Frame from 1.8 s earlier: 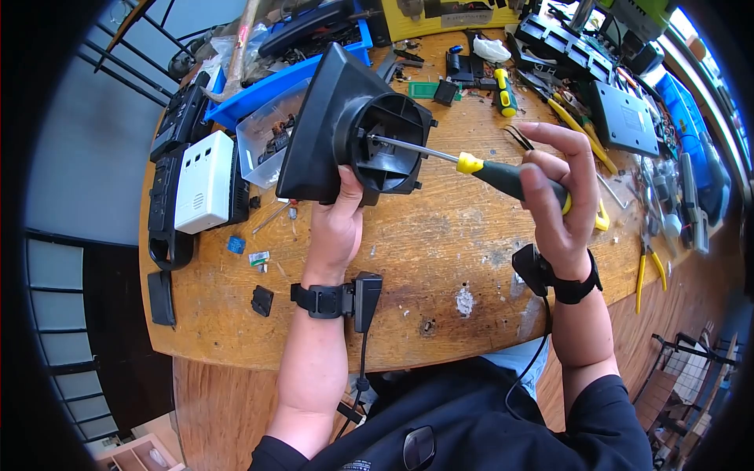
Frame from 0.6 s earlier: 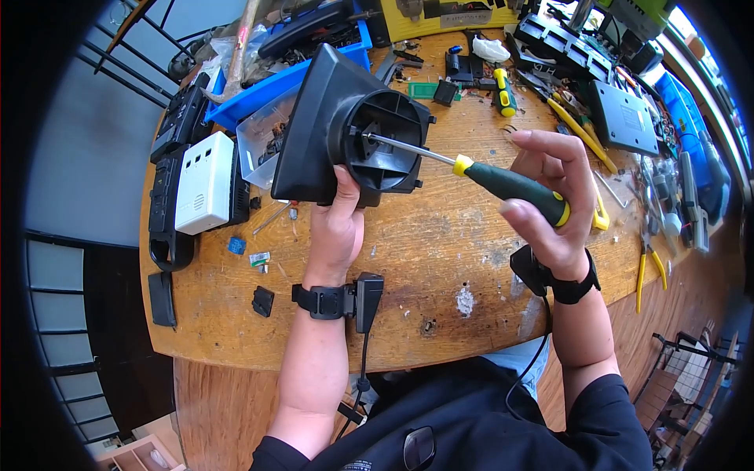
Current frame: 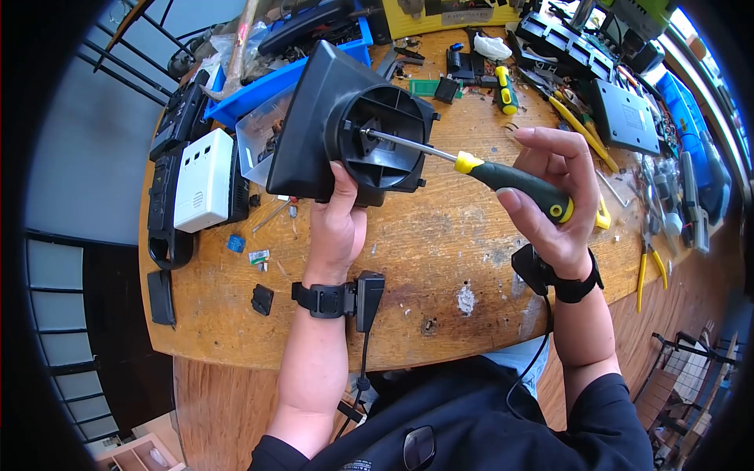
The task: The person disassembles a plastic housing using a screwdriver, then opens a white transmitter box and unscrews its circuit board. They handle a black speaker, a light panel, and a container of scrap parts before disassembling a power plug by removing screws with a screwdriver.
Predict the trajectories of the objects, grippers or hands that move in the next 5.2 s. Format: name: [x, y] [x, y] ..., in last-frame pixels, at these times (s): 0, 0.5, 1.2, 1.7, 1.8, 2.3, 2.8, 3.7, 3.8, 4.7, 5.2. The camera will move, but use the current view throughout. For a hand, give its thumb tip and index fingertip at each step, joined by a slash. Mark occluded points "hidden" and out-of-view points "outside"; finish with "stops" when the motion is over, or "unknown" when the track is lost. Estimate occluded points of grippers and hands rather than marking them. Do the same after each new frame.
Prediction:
black square plastic base: [328, 126] [326, 127] [321, 128] [319, 128] [318, 127] [319, 127] [319, 127] [318, 128] [318, 128] [323, 130] [371, 142]
round black ribbed swivel bracket: [386, 137] [384, 136] [374, 136] [376, 137] [376, 136] [374, 135] [372, 135] [369, 134] [368, 134] [366, 134] [386, 142]
green and yellow screwdriver: [482, 170] [481, 165] [487, 169] [484, 175] [486, 173] [486, 171] [482, 168] [485, 172] [483, 170] [494, 154] [500, 128]
small black retaining plate: [369, 135] [367, 135] [362, 135] [361, 136] [361, 135] [360, 134] [358, 134] [355, 133] [354, 133] [353, 132] [376, 139]
left hand: [333, 169]/[343, 133] [327, 167]/[344, 133] [311, 169]/[341, 133] [315, 175]/[336, 138] stops
right hand: [502, 188]/[523, 130] [528, 167]/[519, 137] [539, 163]/[530, 137] [522, 183]/[527, 134] [524, 188]/[524, 135] [523, 190]/[530, 127] [521, 179]/[529, 122] [525, 188]/[529, 129] [515, 176]/[524, 126] [535, 158]/[539, 121] [524, 120]/[517, 129]

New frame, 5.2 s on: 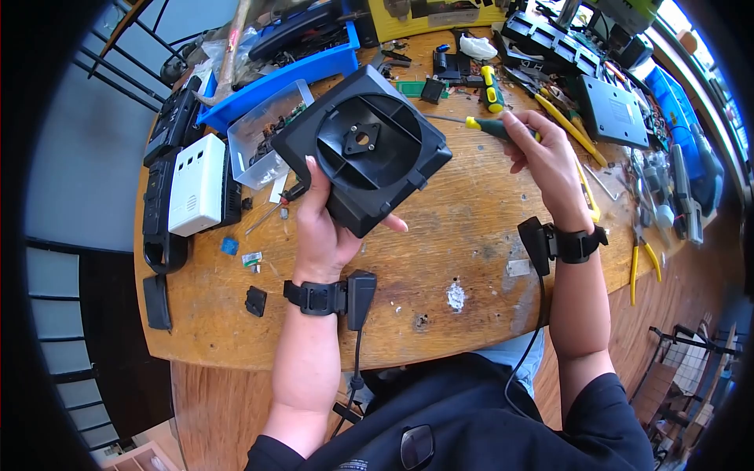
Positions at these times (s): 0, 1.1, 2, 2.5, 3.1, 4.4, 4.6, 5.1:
black square plastic base: [357, 142] [394, 157] [404, 163] [405, 165] [406, 166] [402, 157] stops
round black ribbed swivel bracket: [371, 142] [413, 174] [425, 180] stops
small black retaining plate: [362, 139] [405, 165] [417, 173] stops
left hand: [299, 159]/[362, 139] [340, 173]/[396, 156] [353, 174]/[403, 165] [354, 174]/[404, 165] [350, 173]/[405, 168] [358, 182]/[399, 166] [355, 185]/[390, 164] [356, 182]/[399, 163]
right hand: [507, 117]/[502, 126] [495, 129]/[493, 156] [469, 177]/[477, 203] [473, 173]/[477, 201] [472, 174]/[479, 202] stops

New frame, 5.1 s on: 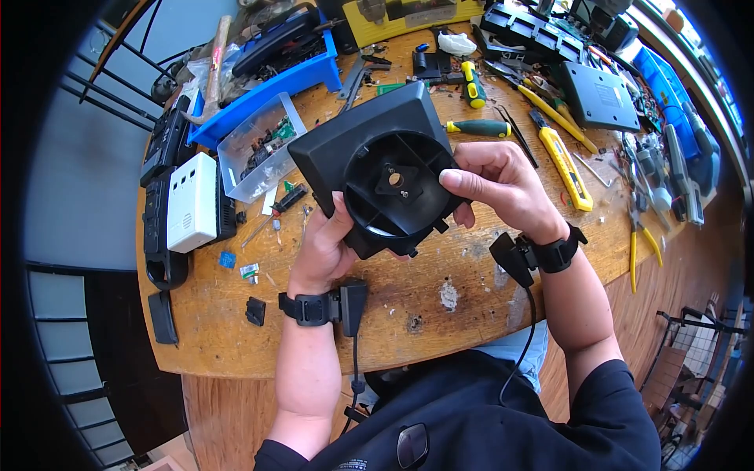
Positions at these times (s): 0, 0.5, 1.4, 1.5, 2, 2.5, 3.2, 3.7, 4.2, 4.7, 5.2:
black square plastic base: [377, 162] [376, 162] [370, 157] [371, 157] [380, 161] [379, 161] [380, 168] [356, 156] [354, 151] [318, 148] [309, 148]
round black ribbed swivel bracket: [401, 185] [400, 187] [404, 187] [404, 188] [411, 196] [409, 195] [411, 187] [379, 167] [380, 166] [362, 153] [360, 150]
green and yellow screwdriver: [462, 127] [462, 127] [462, 127] [462, 127] [462, 127] [462, 127] [462, 127] [462, 127] [462, 126] [416, 119] [364, 146]
small black retaining plate: [396, 180] [396, 182] [399, 183] [399, 183] [407, 190] [406, 189] [403, 180] [367, 161] [368, 160] [349, 149] [348, 148]
left hand: [334, 191]/[379, 168] [334, 192]/[381, 171] [341, 198]/[366, 175] [349, 202]/[366, 175] [352, 204]/[370, 177] [349, 201]/[375, 172] [343, 203]/[394, 172] [307, 193]/[368, 158] [323, 200]/[371, 162] [332, 193]/[353, 156] [338, 195]/[351, 158]
right hand: [447, 176]/[463, 199] [447, 177]/[461, 200] [447, 173]/[457, 192] [441, 179]/[452, 196] [427, 205]/[455, 200] [427, 199]/[439, 192] [441, 158]/[454, 186] [510, 122]/[514, 112] [494, 139]/[496, 121] [550, 110]/[524, 92] [526, 124]/[508, 101]

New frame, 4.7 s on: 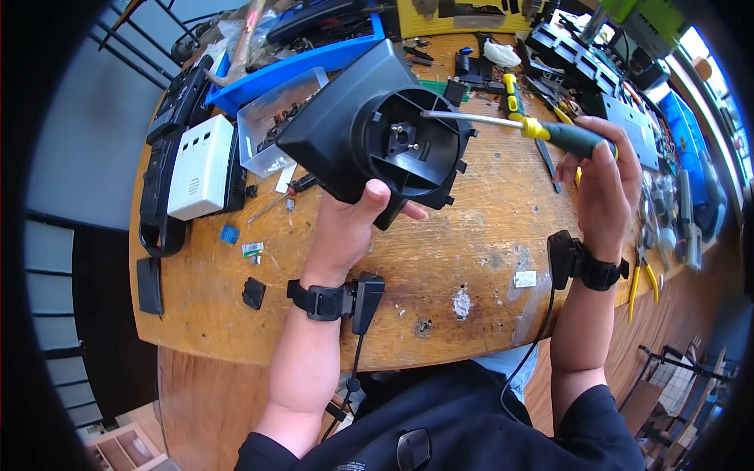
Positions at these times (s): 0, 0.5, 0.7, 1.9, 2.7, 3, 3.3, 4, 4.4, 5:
black square plastic base: [368, 130] [356, 128] [354, 129] [349, 130] [346, 126] [347, 125] [348, 125] [355, 126] [362, 127] [361, 128]
round black ribbed swivel bracket: [415, 145] [412, 142] [412, 142] [403, 137] [403, 134] [408, 135] [408, 136] [416, 141] [422, 145] [422, 146]
green and yellow screwdriver: [542, 131] [506, 139] [507, 139] [496, 141] [518, 134] [507, 144] [505, 145] [507, 167] [519, 175] [520, 169]
left hand: [381, 181]/[399, 146] [386, 184]/[396, 148] [384, 182]/[397, 147] [373, 174]/[389, 146] [381, 178]/[389, 148] [387, 183]/[394, 153] [386, 187]/[390, 145] [402, 186]/[401, 162] stops
right hand: [603, 143]/[578, 120] [581, 152]/[564, 125] [577, 151]/[562, 126] [556, 164]/[561, 127] [591, 169]/[587, 130] [581, 172]/[576, 133] [579, 172]/[574, 134] [616, 200]/[563, 143] [579, 204]/[594, 133] [589, 181]/[568, 142]

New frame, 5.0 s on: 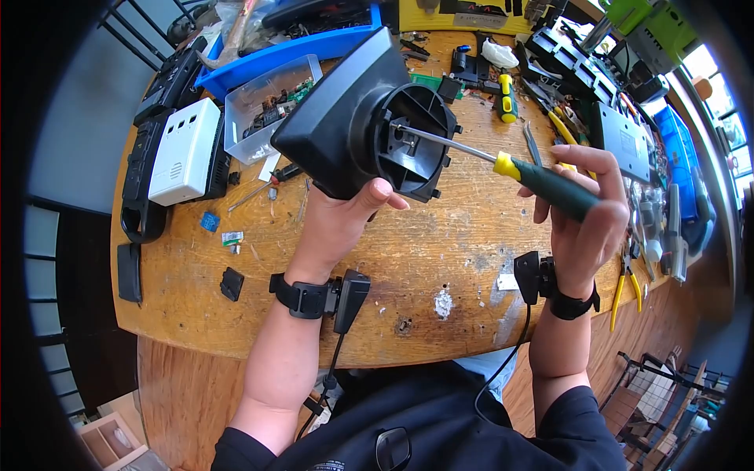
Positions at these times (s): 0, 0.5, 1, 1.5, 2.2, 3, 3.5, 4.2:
black square plastic base: [351, 118] [351, 118] [346, 119] [365, 124] [407, 148] [351, 119] [397, 138] [402, 143]
round black ribbed swivel bracket: [412, 140] [411, 140] [391, 127] [400, 138] [440, 174] [377, 120] [423, 164] [487, 138]
green and yellow screwdriver: [516, 171] [516, 168] [564, 115] [482, 145] [493, 153] stops
small black retaining plate: [399, 134] [400, 135] [420, 143] [428, 164] [462, 198] [476, 189] [477, 207] [477, 207]
left hand: [388, 182]/[390, 154] [388, 182]/[392, 150] [346, 164]/[378, 134] [332, 171]/[389, 138] [403, 191]/[419, 162] [316, 148]/[372, 134] [358, 191]/[405, 153] [371, 192]/[412, 157]
right hand: [586, 189]/[565, 147] [566, 171]/[568, 135] [611, 144]/[590, 118] [501, 154]/[508, 148] [464, 217]/[456, 179] [479, 196]/[472, 182] [479, 188]/[479, 182] [547, 153]/[531, 171]

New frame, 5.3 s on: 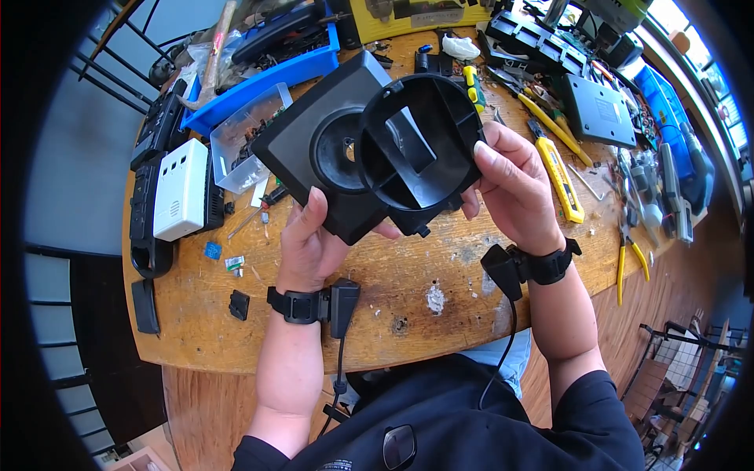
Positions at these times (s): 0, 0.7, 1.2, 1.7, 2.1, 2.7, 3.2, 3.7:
black square plastic base: [339, 147] [339, 142] [330, 134] [337, 134] [398, 161] [395, 126] [384, 127] [385, 135]
round black ribbed swivel bracket: [419, 144] [439, 115] [488, 93] [468, 124] [464, 125] hidden hidden hidden
left hand: [305, 186]/[356, 151] [333, 197]/[358, 154] [351, 202]/[351, 147] [357, 198]/[347, 152] [385, 212]/[394, 161] [367, 219]/[359, 154] [330, 216]/[362, 164] [305, 221]/[354, 170]
right hand: [485, 145]/[479, 166] [500, 131]/[491, 151] [529, 105]/[522, 127] [504, 108]/[501, 134] [516, 105]/[490, 142] [486, 138]/[462, 170] [459, 174]/[449, 185] [445, 217]/[435, 191]

